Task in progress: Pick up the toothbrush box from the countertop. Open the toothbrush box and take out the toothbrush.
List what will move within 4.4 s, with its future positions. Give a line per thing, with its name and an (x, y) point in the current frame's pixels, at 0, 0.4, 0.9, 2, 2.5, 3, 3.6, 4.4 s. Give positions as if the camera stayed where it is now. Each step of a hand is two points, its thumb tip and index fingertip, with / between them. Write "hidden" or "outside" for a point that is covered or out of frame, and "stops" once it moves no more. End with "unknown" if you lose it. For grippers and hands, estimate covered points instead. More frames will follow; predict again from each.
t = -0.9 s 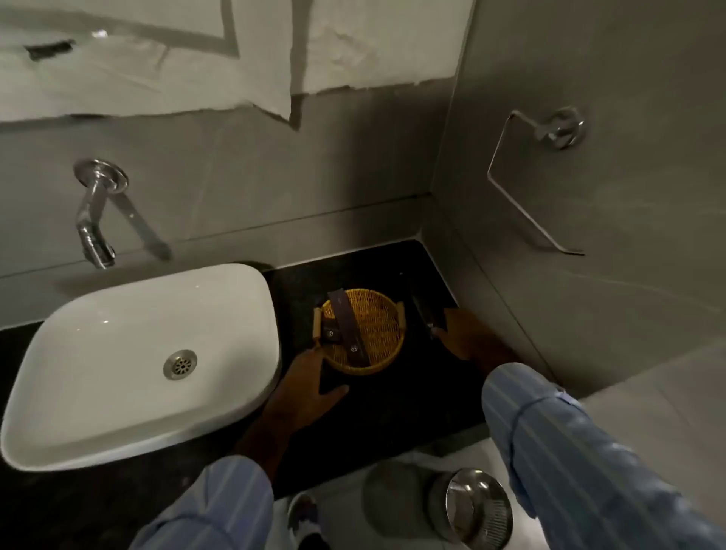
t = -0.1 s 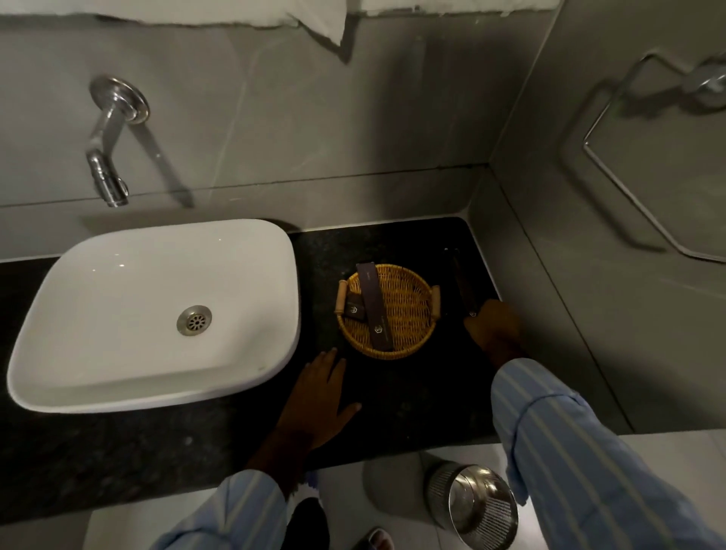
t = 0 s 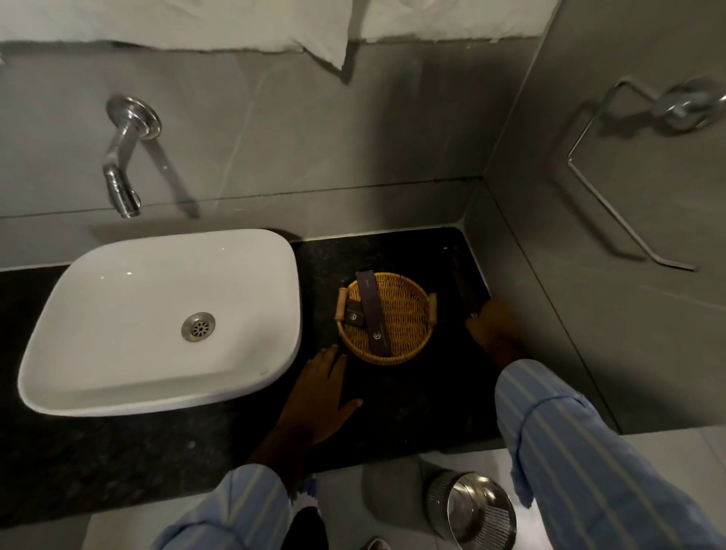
long dark brown toothbrush box: (466, 286) (470, 232) (455, 176) (476, 105) (507, 94) outside (533, 5) (574, 86)
white toothbrush: hidden hidden hidden hidden hidden hidden (436, 108) (445, 122)
left hand: (362, 396)/(345, 350) (385, 309)/(370, 264) (423, 94)/(422, 106) (467, 27)/(447, 37) (413, 87)/(406, 77) (397, 80)/(423, 98) (456, 99)/(450, 101) (422, 195)/(421, 208)
right hand: (471, 319)/(483, 318) (488, 281)/(502, 279) (495, 253)/(506, 230) (526, 85)/(480, 135) (529, 70)/(517, 78) outside outside (677, 63)/(639, 96)

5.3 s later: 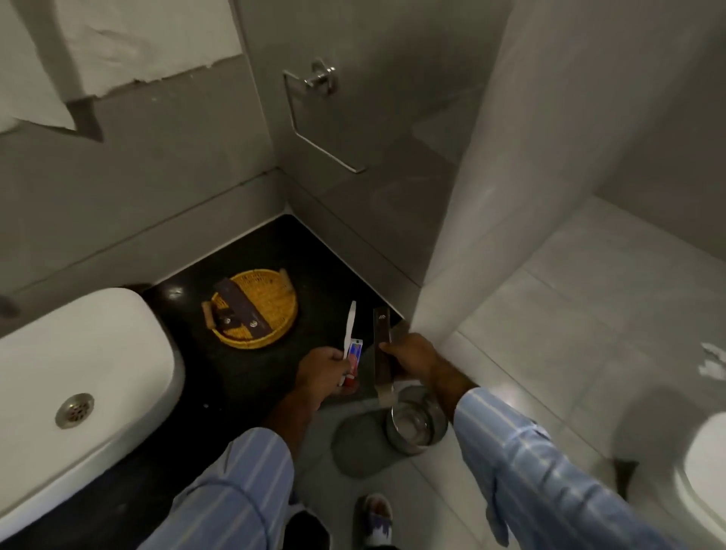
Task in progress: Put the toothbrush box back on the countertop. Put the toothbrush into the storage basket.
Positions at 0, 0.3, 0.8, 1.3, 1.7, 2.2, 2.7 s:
long dark brown toothbrush box: (382, 349) (416, 395) (429, 423) (411, 426) (411, 426) (411, 426) hidden
white toothbrush: (348, 335) (389, 352) (390, 373) (394, 369) (349, 311) (271, 257) (268, 273)
small red and blue toothpaste tube: (353, 359) (386, 385) (382, 401) (389, 377) (333, 311) (248, 265) (244, 276)
left hand: (352, 361)/(351, 366) (387, 385)/(385, 388) (385, 398)/(378, 396) (379, 369)/(375, 364) (325, 304)/(319, 290) (240, 255)/(238, 254) (244, 269)/(242, 263)
right hand: (383, 344)/(385, 354) (426, 386)/(432, 394) (450, 400)/(450, 409) (394, 351)/(393, 348) (325, 300)/(320, 287) (266, 238)/(263, 231) (265, 255)/(267, 258)

